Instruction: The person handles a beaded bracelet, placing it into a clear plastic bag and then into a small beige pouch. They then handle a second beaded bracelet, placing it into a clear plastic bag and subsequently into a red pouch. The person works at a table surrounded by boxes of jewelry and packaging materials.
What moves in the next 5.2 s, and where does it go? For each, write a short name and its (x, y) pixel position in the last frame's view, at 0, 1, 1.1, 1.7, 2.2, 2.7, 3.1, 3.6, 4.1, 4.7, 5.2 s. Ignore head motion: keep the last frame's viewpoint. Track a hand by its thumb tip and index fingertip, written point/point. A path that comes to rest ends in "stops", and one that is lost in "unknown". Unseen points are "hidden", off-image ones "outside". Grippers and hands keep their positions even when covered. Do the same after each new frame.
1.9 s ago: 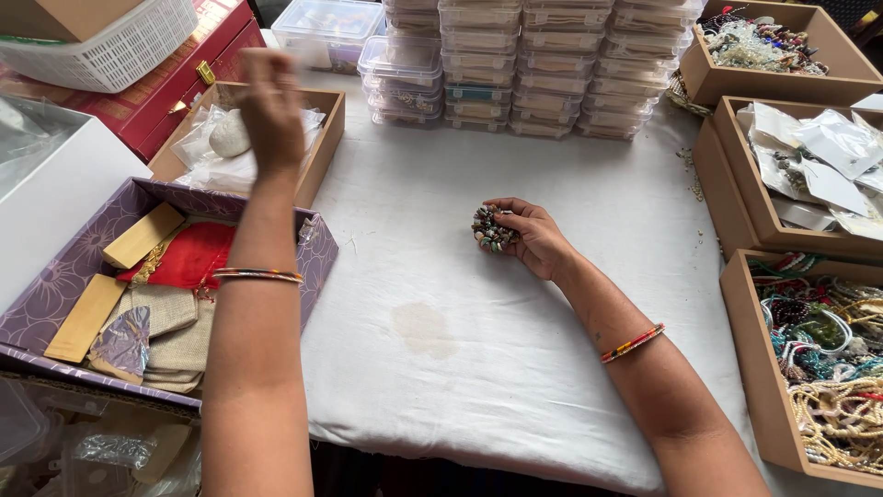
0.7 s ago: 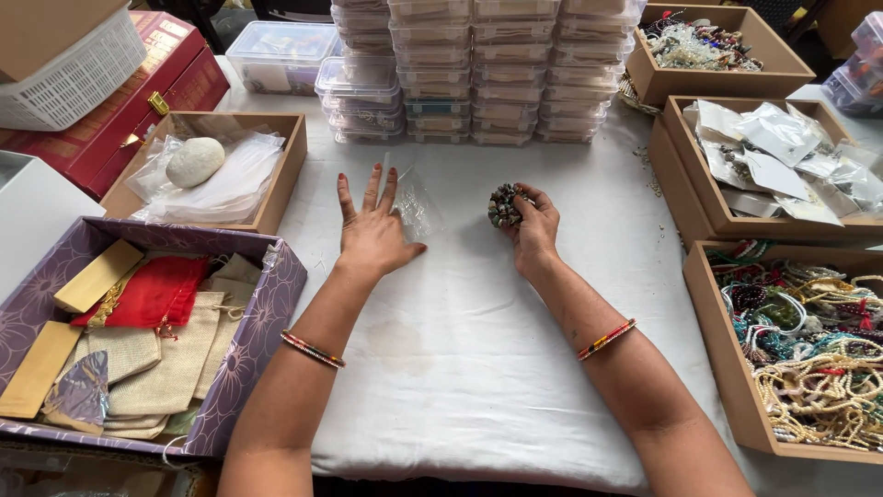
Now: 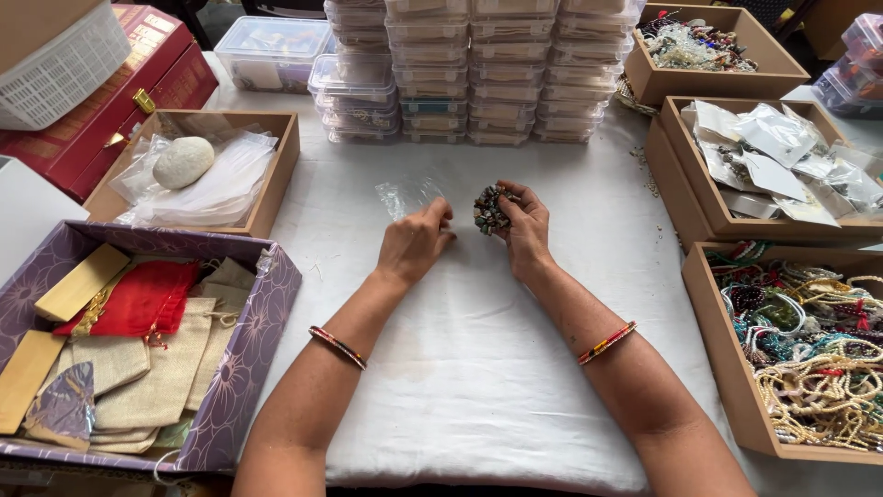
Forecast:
multicolored beaded bracelet: (493, 210) (466, 225) (460, 227) (454, 229) (451, 225) (460, 220) (462, 221) (472, 219) (489, 208) (440, 218) (438, 228)
small clear plastic bag: (410, 200) (417, 192) (425, 195) (421, 193) (421, 192) (425, 191) (424, 198) (452, 198) (481, 167) (454, 175) (460, 199)
left hand: (455, 231)/(445, 219) (437, 239)/(448, 202) (449, 254)/(450, 212) (428, 230)/(448, 192) (429, 228)/(451, 199) (436, 247)/(446, 215) (443, 226)/(438, 220) (456, 216)/(428, 177) (447, 217)/(433, 179) (439, 216)/(442, 191) (437, 211)/(444, 197)
right hand: (503, 196)/(500, 182) (479, 206)/(472, 189) (465, 214)/(458, 194) (462, 225)/(462, 207) (449, 250)/(453, 224) (455, 242)/(464, 210) (449, 240)/(455, 220) (467, 209)/(471, 209) (518, 162)/(526, 160) (517, 167)/(539, 123) (510, 197)/(510, 185)

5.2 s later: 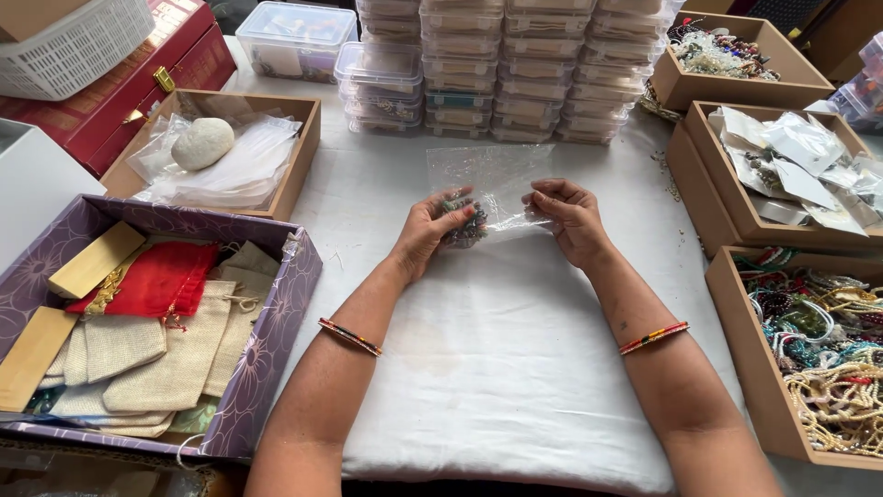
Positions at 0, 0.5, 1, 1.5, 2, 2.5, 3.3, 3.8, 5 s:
multicolored beaded bracelet: (464, 222) (458, 230) (454, 226) (454, 230) (466, 232) (478, 237) (492, 241) (491, 240) (466, 233)
small clear plastic bag: (487, 195) (488, 208) (482, 207) (486, 212) (498, 208) (519, 211) (518, 200) (514, 205) (468, 255)
left hand: (467, 204)/(472, 192) (455, 218)/(471, 200) (445, 212)/(453, 198) (452, 213)/(456, 208) (453, 221)/(477, 214) (468, 222)/(482, 215) (490, 252)/(485, 229) (492, 249)/(487, 227) (447, 247)/(460, 240)
right hand: (538, 195)/(536, 184) (530, 205)/(531, 195) (540, 223)/(525, 160) (538, 206)/(541, 166) (547, 195)/(553, 169) (490, 248)/(483, 201) (489, 225)/(493, 203) (508, 210)/(497, 211) (483, 282)/(468, 270)

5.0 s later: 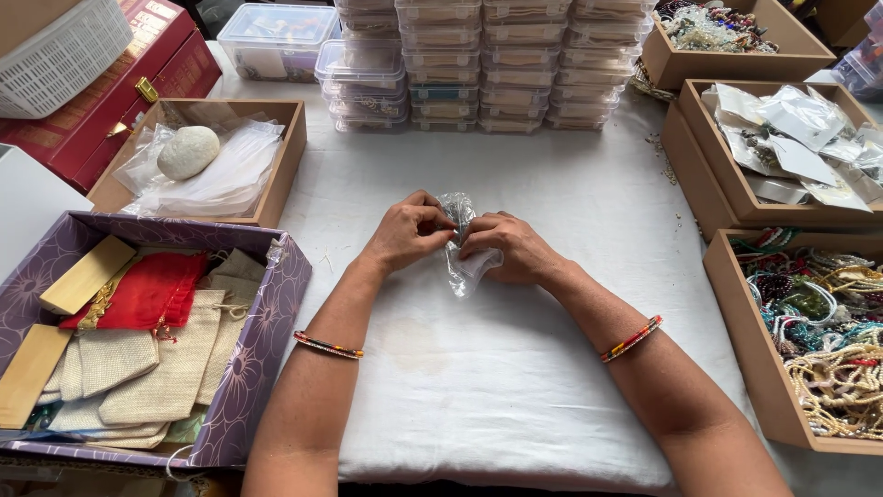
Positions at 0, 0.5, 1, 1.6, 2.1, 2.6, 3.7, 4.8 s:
multicolored beaded bracelet: (458, 221) (453, 218) (458, 221) (462, 221) (468, 225) (478, 237) hidden (463, 235)
small clear plastic bag: (462, 243) (460, 225) (465, 225) (467, 226) (476, 233) (483, 239) (450, 231) (461, 231)
left hand: (441, 236)/(453, 228) (452, 244)/(448, 196) (456, 243)/(455, 223) (455, 240)/(448, 187) (462, 243)/(465, 185) (481, 242)/(473, 211) (442, 209)/(447, 194) (460, 221)/(461, 214)
right hand: (479, 269)/(463, 258) (463, 248)/(465, 246) (466, 248)/(467, 241) (467, 233)/(467, 225) (470, 230)/(479, 186) (478, 211)/(486, 195) (465, 271)/(456, 196) (469, 223)/(478, 226)

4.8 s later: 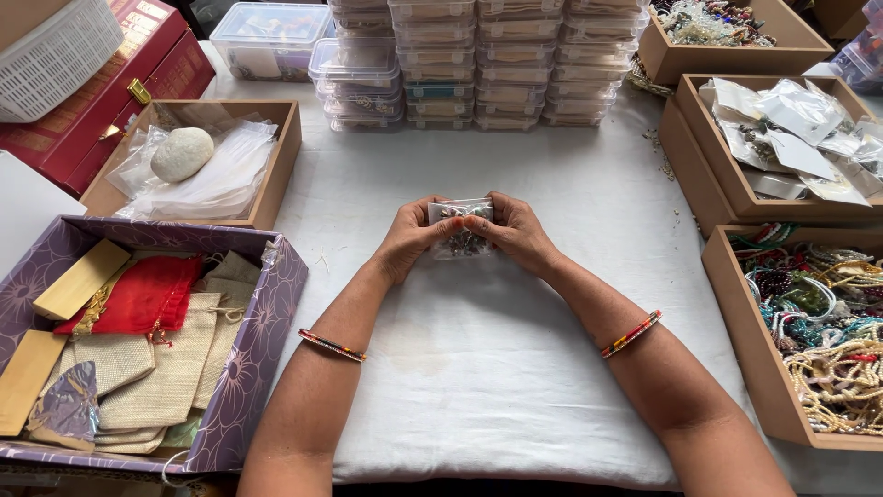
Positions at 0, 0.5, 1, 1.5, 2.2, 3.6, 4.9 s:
multicolored beaded bracelet: (462, 232) (457, 225) (462, 223) (463, 210) (470, 218) (508, 187) (479, 232)
small clear plastic bag: (461, 228) (456, 223) (462, 223) (464, 209) (471, 217) (513, 181) (481, 228)
red pouch with gold trim: (135, 295) (135, 295) (135, 295) (135, 295) (114, 286) (438, 183) (437, 183)
left hand: (460, 218)/(460, 211) (463, 223)/(457, 209) (469, 221)/(449, 192) (351, 162)/(323, 171) (142, 265)/(123, 252) (443, 200)/(446, 198) (461, 217)/(480, 192)
right hand: (468, 219)/(477, 223) (472, 219)/(463, 205) (474, 217)/(467, 210) (478, 201)/(471, 199) (481, 208)/(477, 205) (519, 186)/(522, 176) (480, 225)/(488, 217)

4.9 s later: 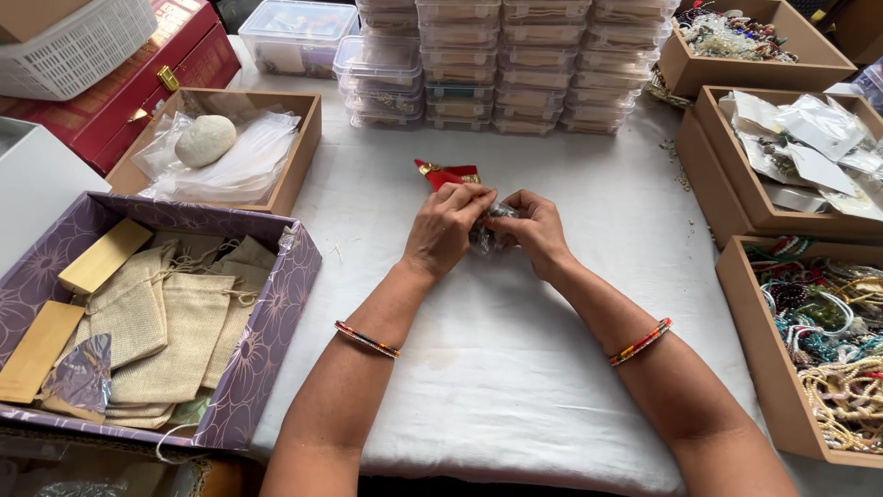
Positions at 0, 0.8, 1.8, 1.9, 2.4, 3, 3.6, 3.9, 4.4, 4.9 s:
multicolored beaded bracelet: (487, 229) (505, 193) hidden hidden hidden hidden hidden hidden hidden hidden
small clear plastic bag: (490, 225) (505, 196) hidden hidden hidden hidden hidden hidden hidden hidden
red pouch with gold trim: (450, 179) (492, 140) (468, 183) (465, 186) (479, 203) stops
left hand: (471, 213)/(491, 190) (468, 198)/(470, 188) (489, 198)/(474, 177) (481, 196)/(467, 174) (488, 228)/(470, 194) (455, 220)/(460, 202) (466, 220)/(468, 210) (464, 223)/(466, 209) (468, 247)/(469, 226) (496, 269)/(498, 214)
right hand: (489, 223)/(496, 215) (514, 192)/(521, 189) (494, 212)/(512, 194) (489, 223)/(502, 183) (502, 229)/(502, 211) (493, 230)/(497, 212) (485, 225)/(479, 207) (490, 224)/(487, 200) (518, 251)/(515, 196) (506, 238)/(502, 226)

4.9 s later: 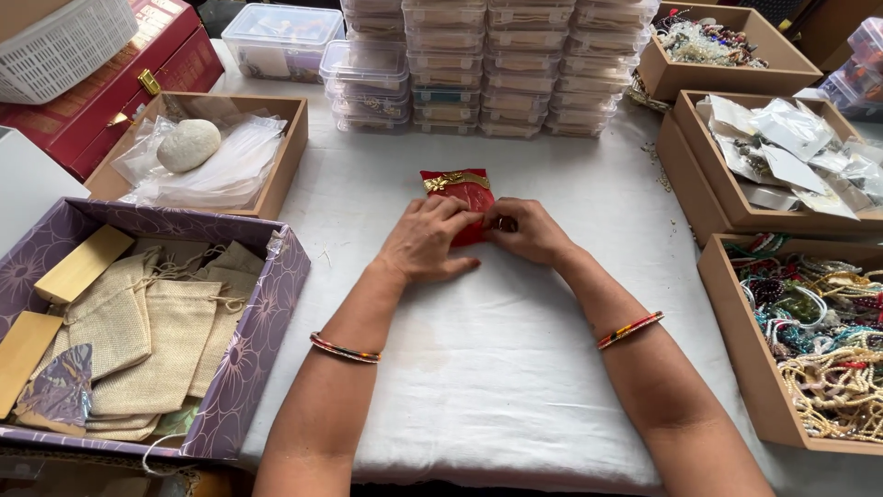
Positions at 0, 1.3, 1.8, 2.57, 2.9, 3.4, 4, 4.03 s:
left hand: (478, 268)/(478, 213) (443, 227)/(451, 218) (457, 221)/(450, 217) (455, 225)/(454, 209) (465, 231)/(459, 229) (456, 230)/(461, 219) (457, 223)/(462, 209) (456, 223)/(462, 209)
right hand: (487, 237)/(484, 225) (479, 223)/(468, 217) (476, 231)/(464, 229) (472, 240)/(464, 238) (478, 229)/(474, 220) (463, 243)/(463, 214) (476, 223)/(470, 196) (477, 223)/(469, 196)

